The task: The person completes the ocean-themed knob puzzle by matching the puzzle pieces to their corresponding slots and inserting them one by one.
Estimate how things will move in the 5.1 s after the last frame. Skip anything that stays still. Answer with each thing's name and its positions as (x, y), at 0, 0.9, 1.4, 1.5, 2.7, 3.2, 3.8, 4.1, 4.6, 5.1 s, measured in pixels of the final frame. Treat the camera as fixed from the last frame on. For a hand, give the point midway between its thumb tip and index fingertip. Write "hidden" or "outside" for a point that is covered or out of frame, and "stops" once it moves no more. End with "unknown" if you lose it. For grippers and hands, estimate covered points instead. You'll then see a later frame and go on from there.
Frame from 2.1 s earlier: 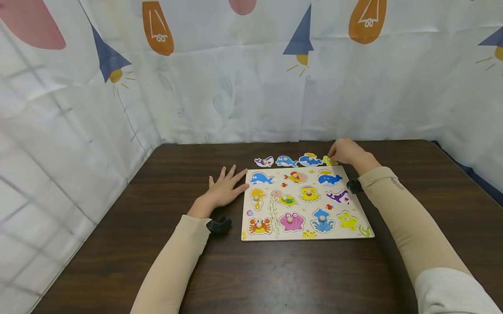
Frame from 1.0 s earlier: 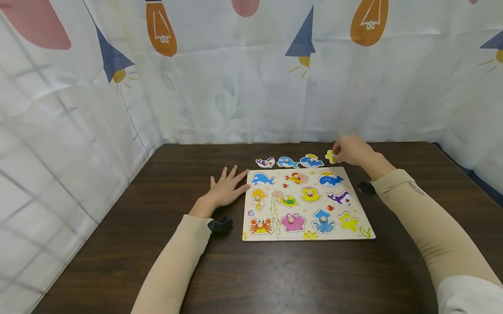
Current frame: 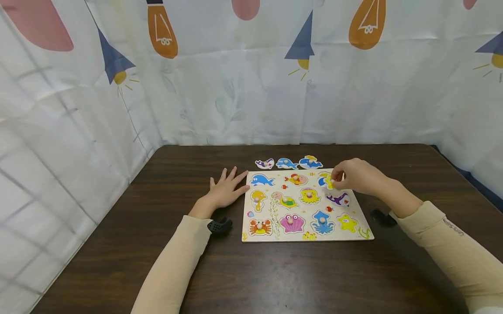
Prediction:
yellow starfish puzzle piece: (330, 182) (334, 210) (339, 217) (340, 218) (345, 222) stops
right hand: (327, 187) (331, 213) (335, 218) (336, 219) (339, 228) (342, 227) (341, 227) (339, 222) (329, 203) (313, 172)

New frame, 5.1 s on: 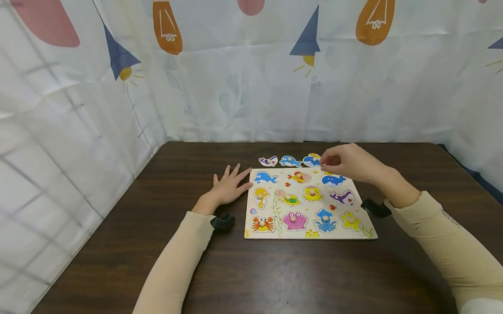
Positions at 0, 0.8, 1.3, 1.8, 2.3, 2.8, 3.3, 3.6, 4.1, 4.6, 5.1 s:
blue spouting whale puzzle piece: (313, 160) (313, 160) (313, 160) (313, 161) (314, 160) (318, 156) (323, 161) (326, 165) (333, 173) (333, 178) (332, 179)
right hand: (316, 170) (311, 153) (308, 157) (308, 160) (309, 160) (313, 156) (319, 162) (321, 165) (328, 172) (329, 178) (327, 179)

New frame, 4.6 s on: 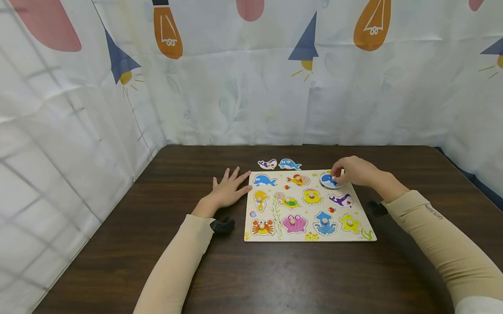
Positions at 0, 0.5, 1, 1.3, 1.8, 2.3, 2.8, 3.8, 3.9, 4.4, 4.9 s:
right hand: (327, 180) (326, 182) (325, 182) (325, 183) (325, 182) (324, 182) (322, 168) (287, 155) (284, 157) (279, 162) (279, 164)

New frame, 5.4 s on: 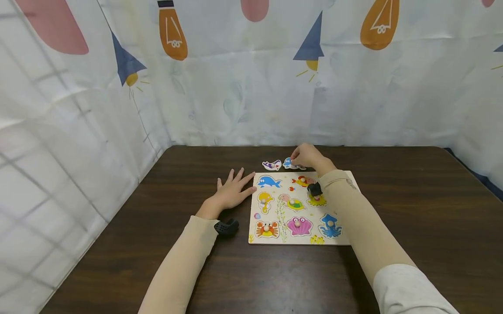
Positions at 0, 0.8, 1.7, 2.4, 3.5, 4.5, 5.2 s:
light blue dolphin puzzle piece: (292, 164) (281, 167) (267, 181) stops
right hand: (285, 163) (273, 168) (258, 181) (258, 181) (267, 164) (265, 167) (269, 163)

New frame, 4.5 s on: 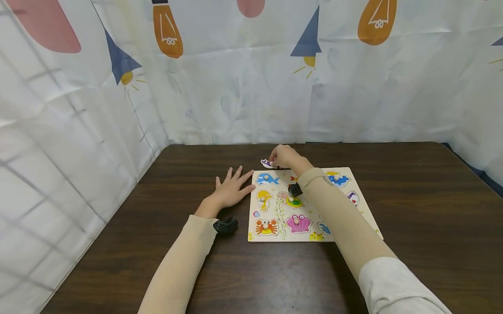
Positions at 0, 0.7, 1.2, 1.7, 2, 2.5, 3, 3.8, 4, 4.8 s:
purple shark puzzle piece: (270, 164) (273, 160) (278, 162) (291, 167) (299, 172) (319, 182) (334, 196) (345, 201) stops
right hand: (263, 165) (267, 161) (273, 163) (287, 169) (295, 175) (318, 187) (331, 200) (343, 205) stops

